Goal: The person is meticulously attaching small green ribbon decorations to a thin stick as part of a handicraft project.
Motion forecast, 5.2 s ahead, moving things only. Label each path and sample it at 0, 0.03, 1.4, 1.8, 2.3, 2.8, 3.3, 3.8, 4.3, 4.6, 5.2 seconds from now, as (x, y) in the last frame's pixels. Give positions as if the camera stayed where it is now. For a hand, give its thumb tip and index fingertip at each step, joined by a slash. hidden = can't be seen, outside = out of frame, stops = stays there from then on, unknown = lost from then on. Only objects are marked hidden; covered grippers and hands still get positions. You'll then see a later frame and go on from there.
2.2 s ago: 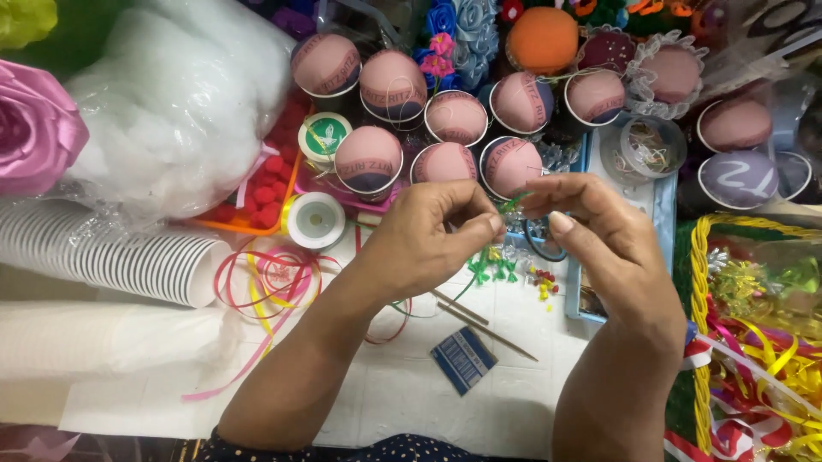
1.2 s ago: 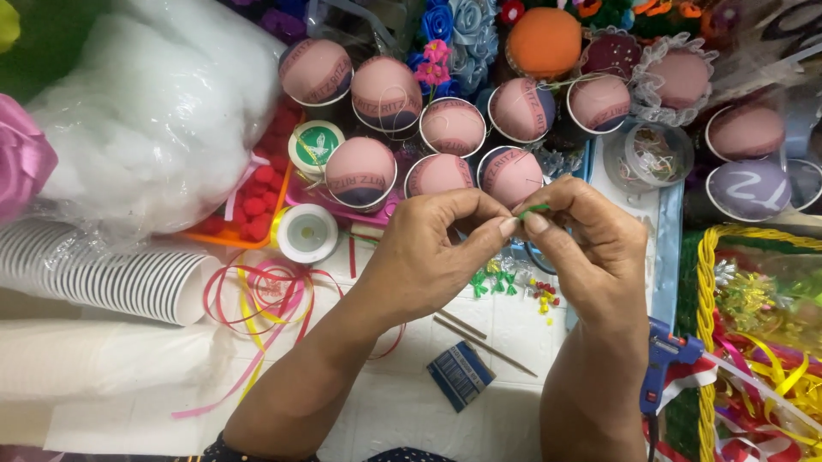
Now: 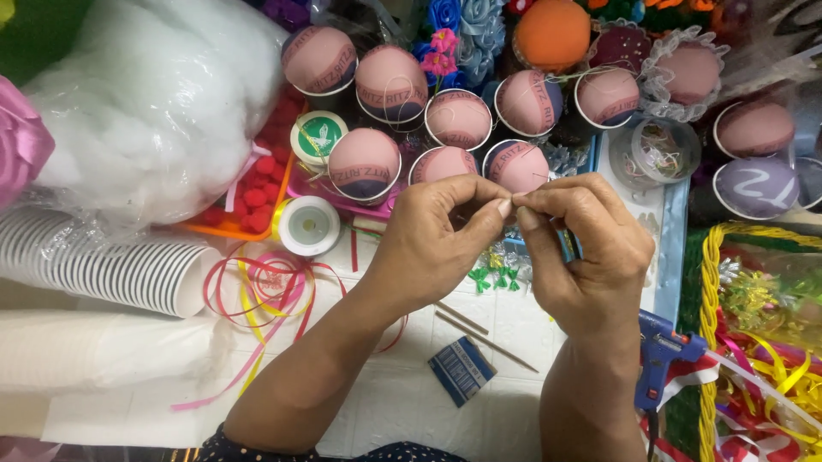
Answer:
green ribbon strip: (512, 204) (512, 204) (519, 213) (523, 216) (524, 210) (522, 207) (519, 213) (522, 214) (517, 210) (515, 212) (509, 225)
left hand: (509, 204)/(522, 210) (507, 203)/(523, 207) (515, 228)/(520, 222) (514, 227)/(522, 217) (519, 220)/(527, 216) (503, 219)/(516, 216) (507, 221)/(520, 217) (515, 226)/(519, 219) (504, 222)/(512, 216) (506, 223)/(516, 219) (498, 201)/(516, 213)
right hand: (524, 203)/(525, 206) (524, 202)/(522, 203) (534, 192)/(532, 213) (539, 191)/(529, 210) (528, 196)/(527, 205) (564, 191)/(517, 189) (538, 195)/(520, 203) (537, 193)/(529, 204) (544, 198)/(513, 201) (529, 200)/(515, 206) (540, 195)/(528, 211)

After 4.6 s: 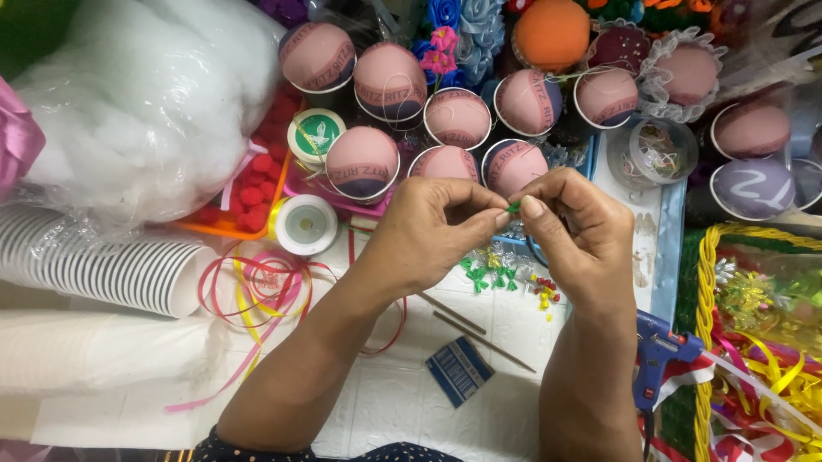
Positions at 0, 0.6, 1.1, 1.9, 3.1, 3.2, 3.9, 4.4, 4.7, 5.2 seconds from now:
green ribbon strip: (512, 208) (507, 222) (517, 207) (515, 212) (509, 205) (508, 205) (493, 199) (479, 160) (481, 171) (502, 200)
left hand: (504, 219)/(514, 215) (496, 197)/(514, 209) (507, 217)/(514, 218) (502, 217)/(512, 218) (495, 214)/(506, 216) (494, 214)/(505, 214) (493, 196)/(513, 189) (472, 179)/(488, 158) (471, 182)/(491, 158) (492, 212)/(506, 161)
right hand: (527, 196)/(513, 202) (538, 191)/(526, 207) (535, 189)/(516, 205) (531, 197)/(520, 210) (525, 190)/(516, 202) (523, 191)/(515, 202) (504, 192)/(502, 193) (509, 198)/(476, 165) (514, 182)/(496, 151) (504, 200)/(499, 201)

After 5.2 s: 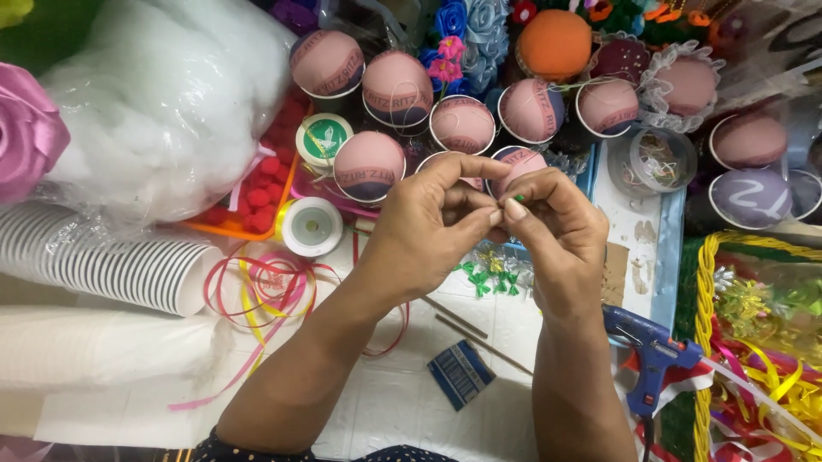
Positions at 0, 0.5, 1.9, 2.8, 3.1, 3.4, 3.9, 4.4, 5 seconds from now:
green ribbon strip: (506, 205) (543, 211) (529, 214) (497, 184) (493, 181) (501, 198) (518, 222) (491, 267) (458, 269)
left hand: (497, 217)/(510, 167) (493, 239)/(502, 230) (515, 225)/(512, 235) (494, 193)/(508, 184) (487, 193)/(501, 184) (491, 204)/(506, 191) (513, 239)/(525, 215) (484, 274)/(488, 271) (446, 278)/(449, 273)
right hand: (508, 205)/(503, 206) (600, 178)/(595, 183) (538, 202)/(533, 208) (539, 193)/(502, 185) (518, 190)/(496, 178) (547, 202)/(531, 172) (527, 208)/(528, 210) (498, 260)/(497, 262) (478, 269)/(474, 264)

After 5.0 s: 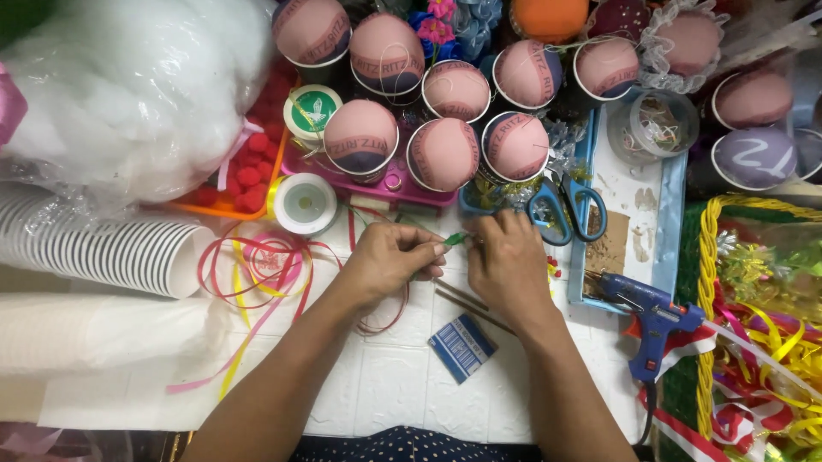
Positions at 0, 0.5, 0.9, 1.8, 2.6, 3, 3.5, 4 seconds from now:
green ribbon strip: (453, 240) (439, 232) (438, 229) (450, 237) (451, 238) (447, 232) (435, 248) (464, 206)
small green ribbon bow: hidden hidden hidden (462, 241) (456, 239) (470, 235) (473, 256) (473, 256)
left hand: (441, 249)/(445, 245) (433, 242)/(439, 239) (434, 240)/(442, 236) (443, 250)/(452, 243) (446, 249)/(454, 240) (441, 245)/(449, 239) (440, 242)/(447, 236) (455, 195)/(460, 192)
right hand: (474, 240)/(470, 234) (463, 246)/(467, 244) (453, 253)/(460, 248) (470, 228)/(466, 227) (463, 226)/(459, 229) (480, 221)/(478, 222) (485, 223)/(471, 208) (472, 234)/(457, 185)

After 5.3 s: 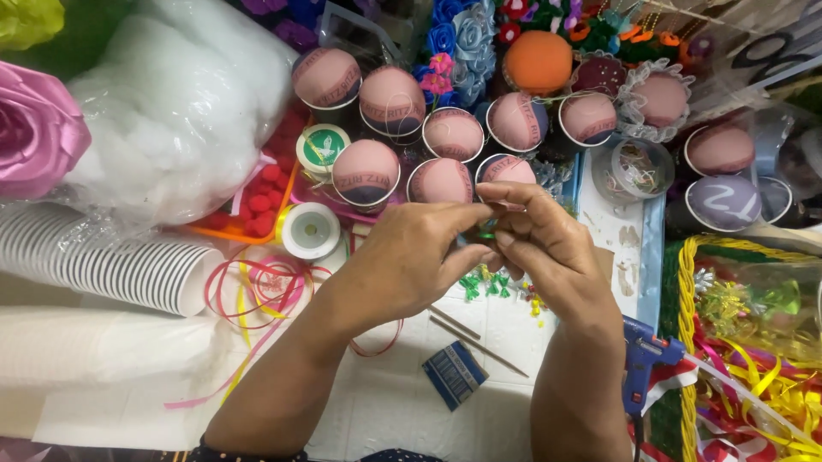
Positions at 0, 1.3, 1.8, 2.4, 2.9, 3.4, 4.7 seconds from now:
green ribbon strip: (485, 234) (503, 215) (503, 218) (489, 216) (488, 202) (493, 209) (497, 226)
left hand: (489, 256)/(500, 222) (488, 227)/(498, 219) (485, 223)/(497, 223) (480, 211)/(498, 210) (480, 210)/(496, 196) (484, 219)/(499, 184) (492, 233)/(495, 230)
right hand: (500, 234)/(481, 191) (521, 209)/(512, 209) (522, 208)/(511, 215) (506, 207)/(493, 211) (521, 210)/(490, 202) (508, 196)/(485, 207) (505, 204)/(502, 221)

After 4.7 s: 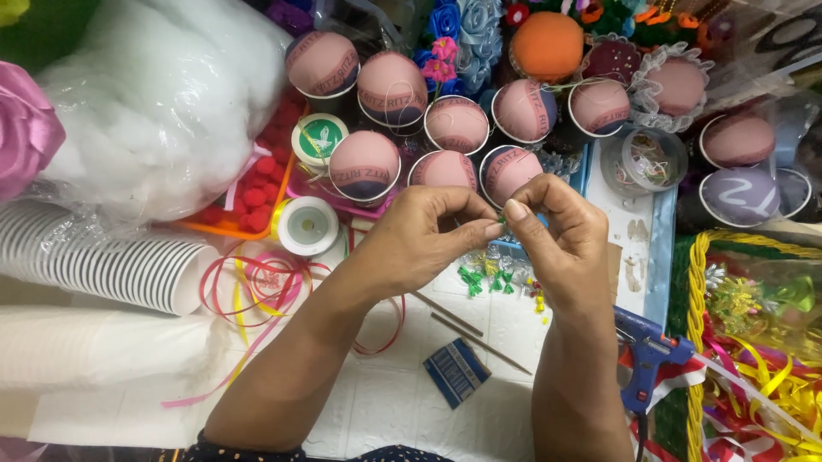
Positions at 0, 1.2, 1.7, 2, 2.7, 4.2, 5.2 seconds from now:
green ribbon strip: (502, 223) (507, 217) (503, 217) (502, 220) (504, 212) (478, 195) (486, 200)
left hand: (497, 231)/(501, 228) (494, 228)/(500, 231) (487, 233)/(496, 232) (488, 232)/(494, 232) (490, 222)/(502, 219) (475, 198)/(490, 179) (482, 217)/(498, 174)
right hand: (512, 201)/(507, 218) (520, 198)/(509, 220) (521, 202)/(493, 216) (516, 199)/(500, 216) (514, 199)/(503, 206) (507, 201)/(475, 185) (489, 200)/(487, 205)

